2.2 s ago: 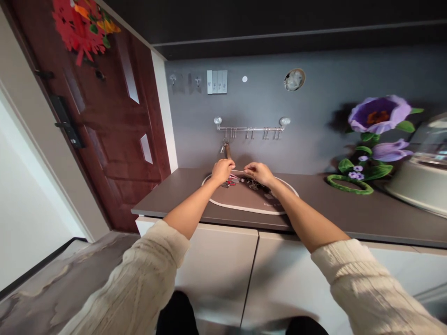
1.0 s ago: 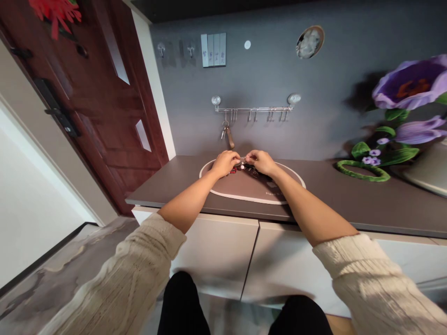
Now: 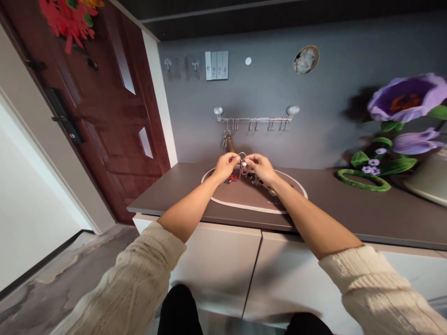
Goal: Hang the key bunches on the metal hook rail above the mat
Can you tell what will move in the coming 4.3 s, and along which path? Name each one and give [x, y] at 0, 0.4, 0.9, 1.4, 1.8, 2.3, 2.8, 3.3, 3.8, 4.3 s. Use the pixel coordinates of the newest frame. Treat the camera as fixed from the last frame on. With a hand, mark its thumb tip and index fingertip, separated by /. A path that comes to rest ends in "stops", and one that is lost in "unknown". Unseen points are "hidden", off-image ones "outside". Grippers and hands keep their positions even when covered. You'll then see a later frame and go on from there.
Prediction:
key bunch with pink loop strap: [243, 167] [242, 166] [241, 153] [236, 140] [234, 141] stops
left hand: [240, 158]/[240, 159] [238, 156]/[240, 158] [228, 152]/[231, 155] [223, 152]/[226, 154] [223, 151]/[226, 153] [222, 152]/[225, 153] [225, 156]/[228, 159] [231, 169]/[234, 169] [231, 171]/[233, 173] [235, 164]/[237, 165]
right hand: [244, 158]/[245, 160] [244, 155]/[244, 158] [242, 143]/[243, 147] [241, 130]/[238, 131] [238, 130]/[236, 131] [238, 134]/[236, 135] [242, 140]/[239, 141] [242, 161]/[241, 162] [241, 174]/[238, 174] [239, 170]/[238, 169]

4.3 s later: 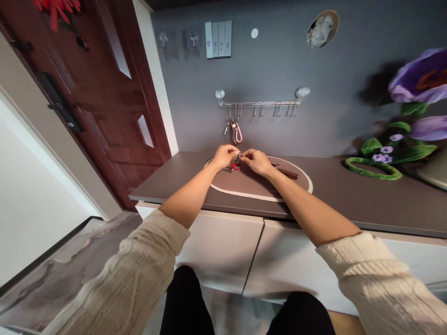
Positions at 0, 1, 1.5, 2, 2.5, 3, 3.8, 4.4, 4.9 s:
small key on ring: [241, 157] [245, 151] [249, 134] [246, 120] [242, 119] hidden hidden hidden hidden
left hand: [238, 152]/[240, 153] [244, 146]/[245, 145] [238, 145]/[241, 148] [236, 144]/[239, 148] [235, 144]/[238, 147] [234, 143]/[237, 146] [234, 143]/[237, 146] [235, 145]/[238, 147] [242, 149]/[243, 151]
right hand: [242, 158]/[241, 158] [247, 146]/[247, 149] [250, 129]/[252, 133] [248, 114]/[245, 116] [244, 114]/[240, 118] [246, 113]/[243, 115] [245, 116]/[242, 119] [252, 127]/[249, 129] [258, 154]/[255, 154]

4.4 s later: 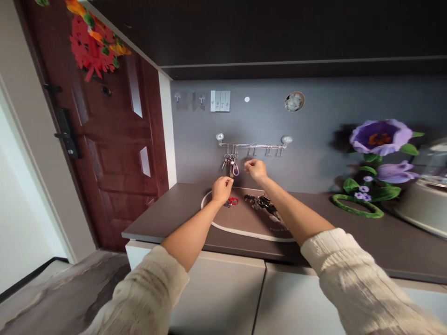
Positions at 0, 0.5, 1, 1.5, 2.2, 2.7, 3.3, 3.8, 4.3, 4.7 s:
key bunch with black round fob: [247, 197] [247, 197] [247, 197] [246, 193] [243, 187] [245, 182] [243, 161] [240, 157] stops
left hand: [232, 180]/[234, 182] [238, 184]/[239, 185] [240, 186]/[241, 186] [242, 187]/[244, 185] [240, 182]/[242, 184] [239, 180]/[241, 182] [232, 176]/[234, 178] stops
right hand: [246, 165]/[243, 166] [252, 189]/[249, 189] [250, 193]/[251, 195] [249, 187]/[247, 189] [243, 183]/[245, 185] [247, 178]/[248, 180] [246, 156]/[245, 159] [242, 152]/[239, 155] unknown

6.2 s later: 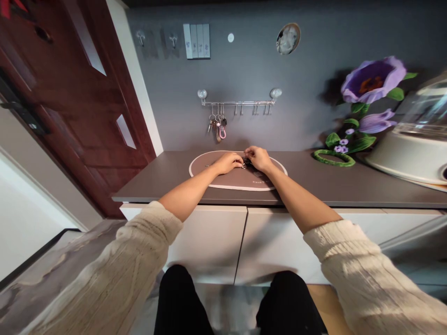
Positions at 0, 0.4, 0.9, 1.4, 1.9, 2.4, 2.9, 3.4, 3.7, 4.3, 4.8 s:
silver key bunch: [244, 165] [243, 160] [238, 156] [236, 156] [239, 154] [240, 147] [241, 124] [238, 120] stops
left hand: [242, 164]/[245, 166] [239, 159]/[241, 162] [236, 151]/[238, 152] [236, 148]/[237, 149] [239, 148]/[239, 149] [234, 143]/[235, 146] stops
right hand: [248, 154]/[244, 153] [248, 155]/[243, 154] [242, 155]/[239, 154] [238, 153]/[238, 152] [241, 150]/[242, 151] [243, 142]/[244, 144] [242, 119]/[244, 121] [241, 113]/[239, 115] [240, 113]/[239, 116] [239, 117]/[240, 120] [240, 120]/[240, 120]

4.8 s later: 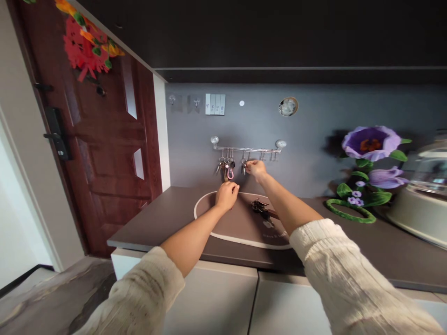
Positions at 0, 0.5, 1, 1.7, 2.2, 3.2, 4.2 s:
key bunch with red tag: hidden hidden [227, 207] [227, 207] [224, 208] [231, 205] [243, 195]
left hand: [237, 186]/[238, 190] [237, 187]/[237, 190] [234, 187]/[234, 190] [224, 199]/[229, 197] [226, 209]/[228, 208] [237, 196]/[235, 197] [238, 185]/[238, 186]
right hand: [246, 164]/[246, 165] [250, 165]/[250, 165] [253, 167]/[251, 168] [239, 197]/[239, 200] [238, 202]/[237, 205] [234, 200]/[236, 201] [247, 182]/[248, 186]

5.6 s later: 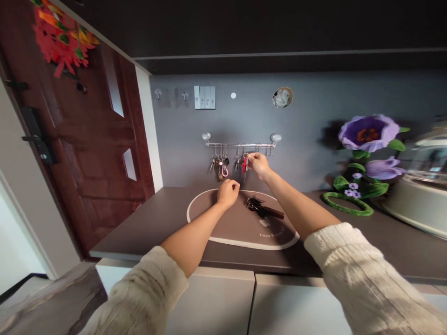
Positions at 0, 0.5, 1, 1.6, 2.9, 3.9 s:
dark metal key bunch: [251, 203] [251, 203] [251, 203] [251, 203] [251, 203] [244, 198]
left hand: [237, 185]/[239, 188] [237, 184]/[240, 187] [238, 184]/[240, 186] [247, 199]/[248, 200] [250, 208]/[251, 207] [246, 191]/[243, 193]
right hand: [248, 156]/[247, 157] [248, 153]/[247, 155] [248, 157]/[247, 159] [255, 167]/[253, 168] [261, 190]/[259, 191] [257, 193]/[256, 194]

